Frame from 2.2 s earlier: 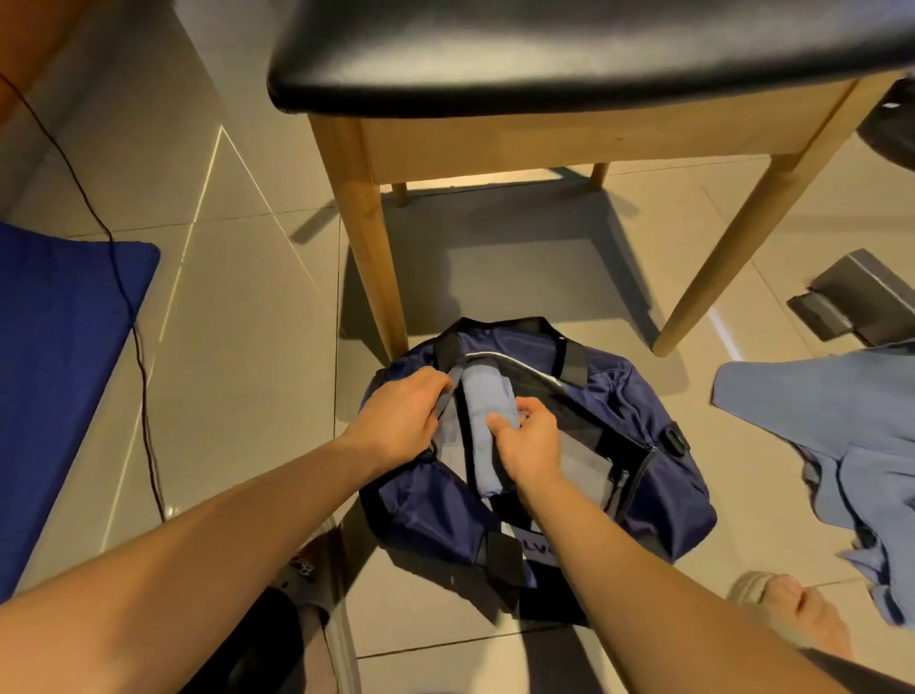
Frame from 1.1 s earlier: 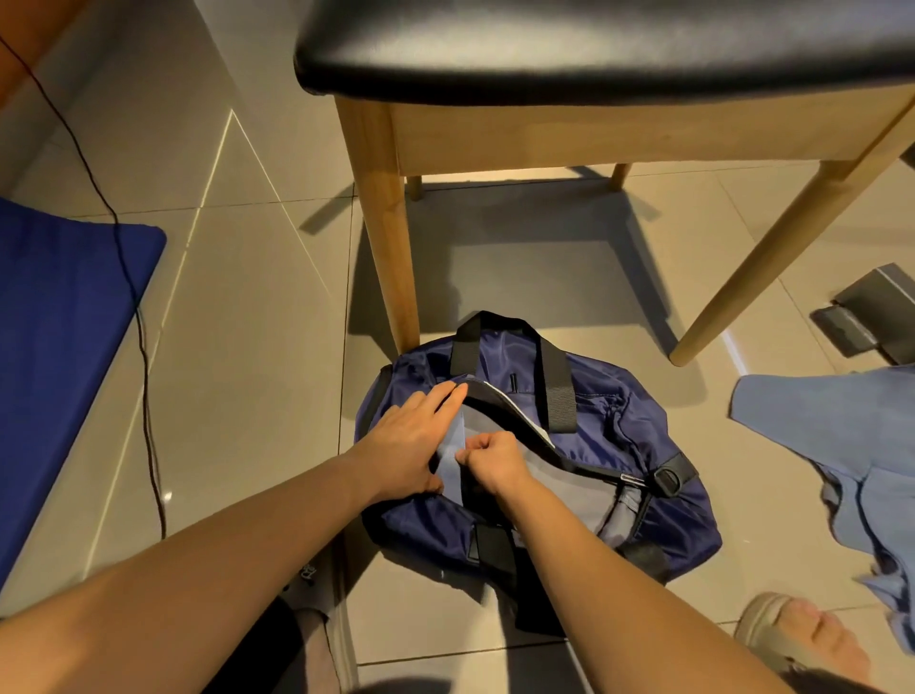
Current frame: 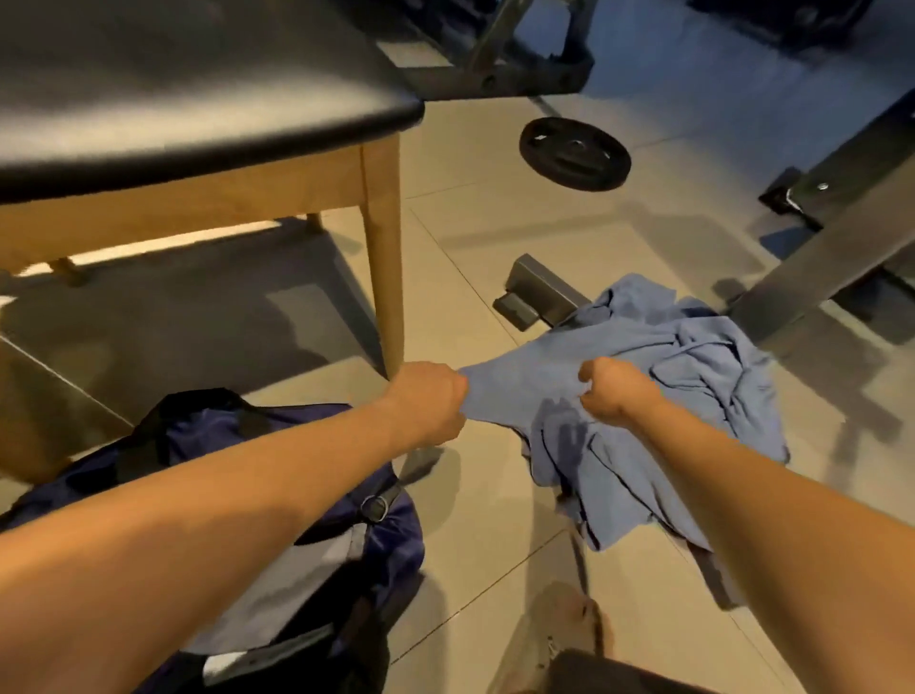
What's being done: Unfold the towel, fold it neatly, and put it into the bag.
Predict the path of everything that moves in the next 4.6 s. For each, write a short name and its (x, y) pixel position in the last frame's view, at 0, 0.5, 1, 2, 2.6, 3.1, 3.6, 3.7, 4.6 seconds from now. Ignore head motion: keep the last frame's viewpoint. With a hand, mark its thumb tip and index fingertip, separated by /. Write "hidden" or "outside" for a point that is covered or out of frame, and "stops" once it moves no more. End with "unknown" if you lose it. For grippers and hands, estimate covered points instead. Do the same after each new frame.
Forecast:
light blue yoga fitness towel: (572, 375) (571, 381) (609, 365) (606, 390) (593, 212) (356, 93) hidden outside outside
left hand: (458, 408)/(447, 398) (543, 418)/(537, 413) (568, 305)/(577, 323) (531, 362)/(526, 370) outside outside unknown
right hand: (584, 394)/(587, 379) (613, 436)/(603, 416) (656, 381)/(665, 371) (645, 450)/(653, 444) (626, 284)/(646, 266) outside unknown

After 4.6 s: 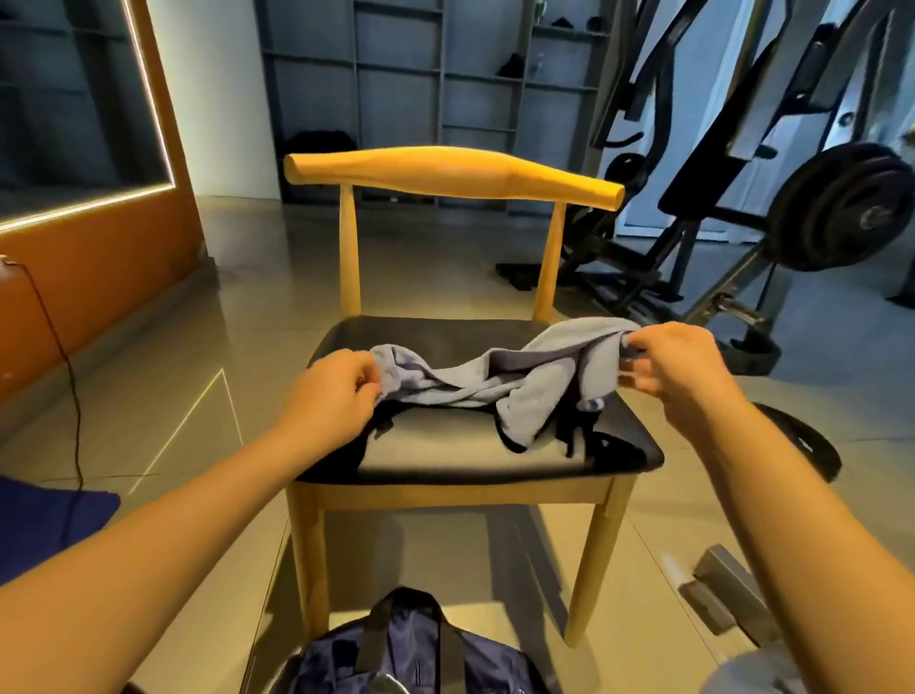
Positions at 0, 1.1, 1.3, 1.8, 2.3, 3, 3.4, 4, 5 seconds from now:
light blue yoga fitness towel: (500, 379) (492, 428) (493, 401) (492, 434) (493, 432) (482, 426) (492, 348) (477, 483) (479, 478)
left hand: (374, 380)/(371, 389) (422, 300)/(411, 297) (392, 239)/(398, 238) (417, 351)/(419, 358) (424, 337)/(437, 350) (415, 326)/(415, 335) (426, 167)/(437, 175) (513, 289)/(503, 306) (484, 313)/(494, 327)
right hand: (627, 343)/(624, 345) (600, 319)/(583, 318) (610, 312)/(604, 316) (586, 352)/(577, 348) (558, 382)/(553, 368) (533, 348)/(530, 358) (614, 210)/(614, 219) (534, 279)/(528, 268) (509, 306)/(496, 303)

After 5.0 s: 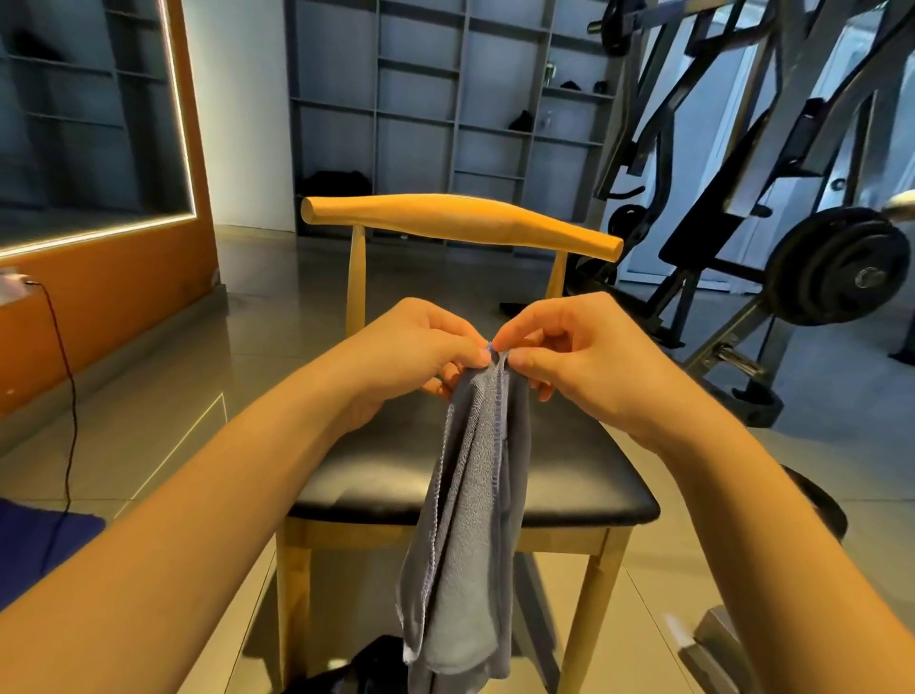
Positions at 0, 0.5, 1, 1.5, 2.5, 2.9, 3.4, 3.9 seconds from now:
light blue yoga fitness towel: (469, 522) (476, 537) (528, 478) (540, 469) (540, 482) (500, 490) (493, 499) (493, 508)
left hand: (481, 357)/(491, 371) (493, 354)/(509, 365) (493, 463)/(484, 451) (464, 443)/(462, 445) (525, 506)/(513, 506) (433, 428)/(433, 440) (421, 457)/(424, 461) (425, 483)/(417, 468)
right hand: (505, 353)/(493, 349) (498, 345)/(513, 362) (587, 311)/(570, 322) (613, 313)/(606, 315) (605, 341)/(605, 337) (607, 361)/(607, 357) (593, 389)/(589, 388) (600, 395)/(597, 394)

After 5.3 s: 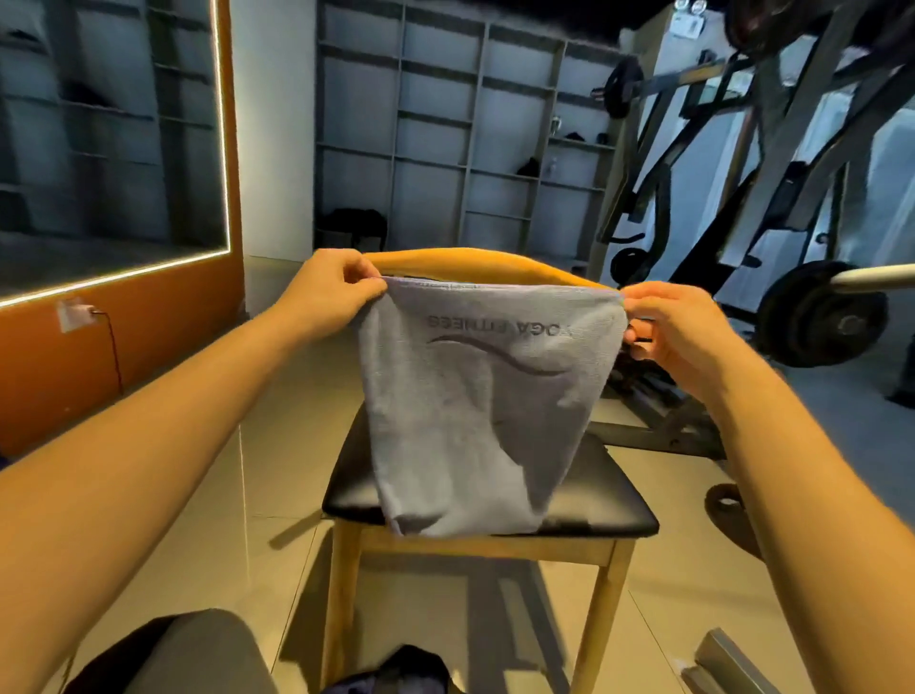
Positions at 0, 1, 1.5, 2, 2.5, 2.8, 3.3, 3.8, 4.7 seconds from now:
light blue yoga fitness towel: (479, 401) (488, 396) (482, 472) (476, 487) (467, 497) (464, 493) (474, 496) (490, 496) (479, 495)
left hand: (383, 282)/(380, 287) (393, 396)/(406, 393) (390, 512)/(387, 516) (435, 411)/(431, 413) (439, 402)/(426, 404) (421, 385)/(415, 385) (471, 395)/(472, 393) (519, 414)/(510, 419) (495, 421)/(493, 416)
right hand: (616, 309)/(605, 310) (603, 413)/(595, 417) (581, 523)/(581, 529) (546, 423)/(535, 426) (513, 431)/(499, 428) (512, 431)/(498, 427) (530, 410)/(516, 411) (547, 432)/(530, 428) (529, 431)/(532, 430)

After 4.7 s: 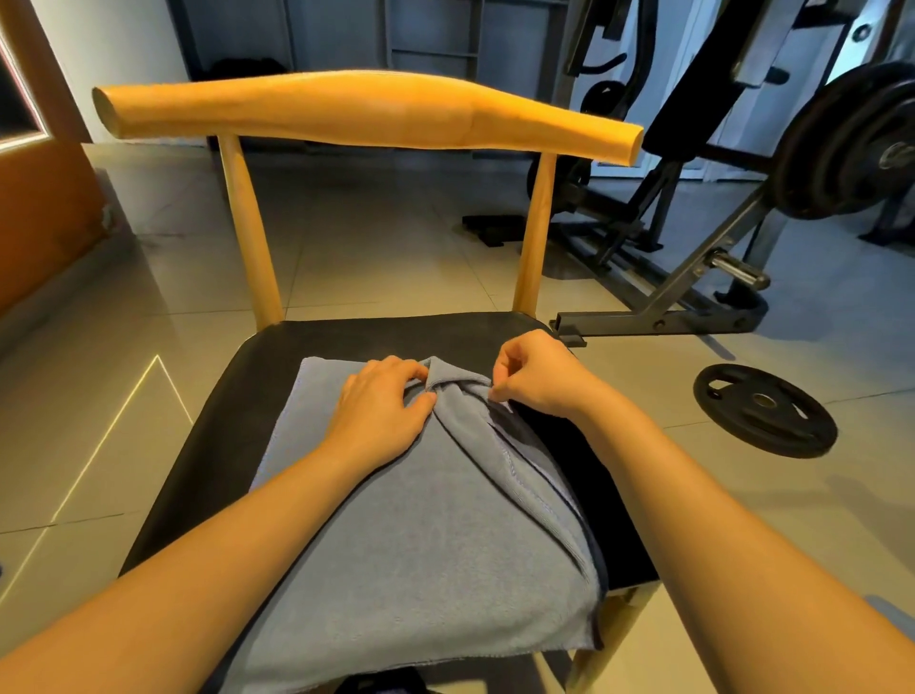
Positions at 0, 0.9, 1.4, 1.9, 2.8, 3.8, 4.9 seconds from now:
light blue yoga fitness towel: (422, 512) (432, 506) (433, 498) (432, 503) (415, 508) (425, 410) (417, 486)
left hand: (436, 386)/(434, 374) (440, 391)/(439, 363) (441, 393)/(440, 365) (441, 393)/(439, 365) (359, 374)/(357, 355) (279, 273)/(280, 269) (236, 509)/(237, 516)
right hand: (493, 395)/(498, 393) (497, 389)/(503, 368) (546, 360)/(543, 368) (522, 368)/(545, 365) (516, 371)/(525, 373) (547, 272)/(539, 266) (591, 493)/(579, 501)

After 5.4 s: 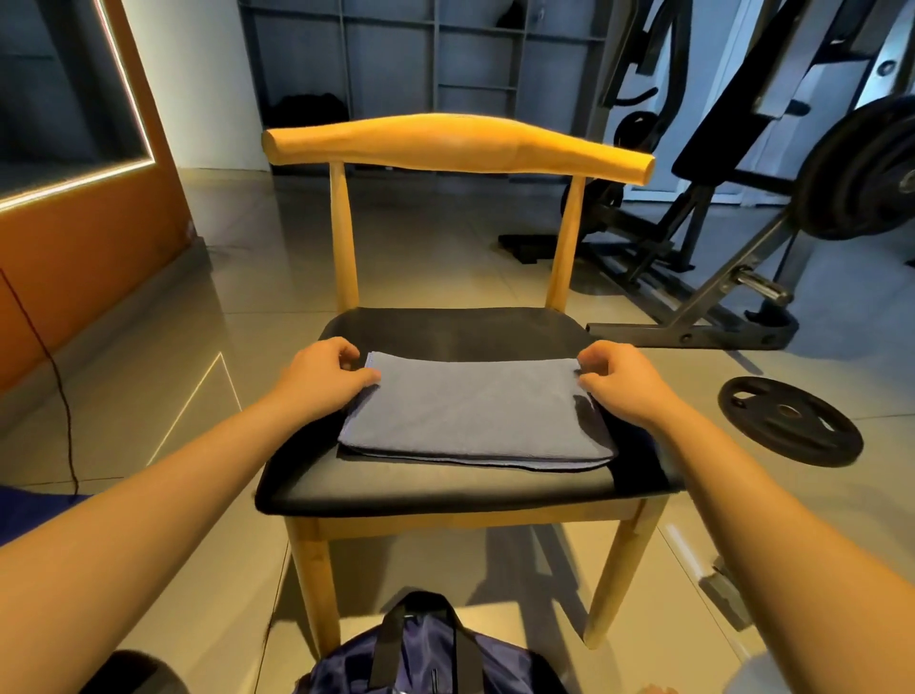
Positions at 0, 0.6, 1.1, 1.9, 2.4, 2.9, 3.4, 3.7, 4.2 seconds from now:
light blue yoga fitness towel: (476, 411) (476, 401) (467, 400) (458, 393) (457, 390) (454, 394) (454, 392) (455, 391) (458, 401)
left hand: (380, 371)/(362, 362) (384, 377)/(368, 372) (397, 422)/(386, 446) (415, 457)/(419, 436) (421, 427)/(421, 429) (417, 417)/(417, 420) (396, 421)/(404, 416) (399, 420)/(404, 417) (406, 399)/(385, 421)
right hand: (582, 380)/(578, 370) (560, 346)/(564, 336) (468, 347)/(466, 344) (471, 462)/(477, 465) (476, 466)/(476, 456) (490, 430)/(513, 458) (509, 446)/(511, 454) (500, 454)/(499, 449) (507, 433)/(531, 449)

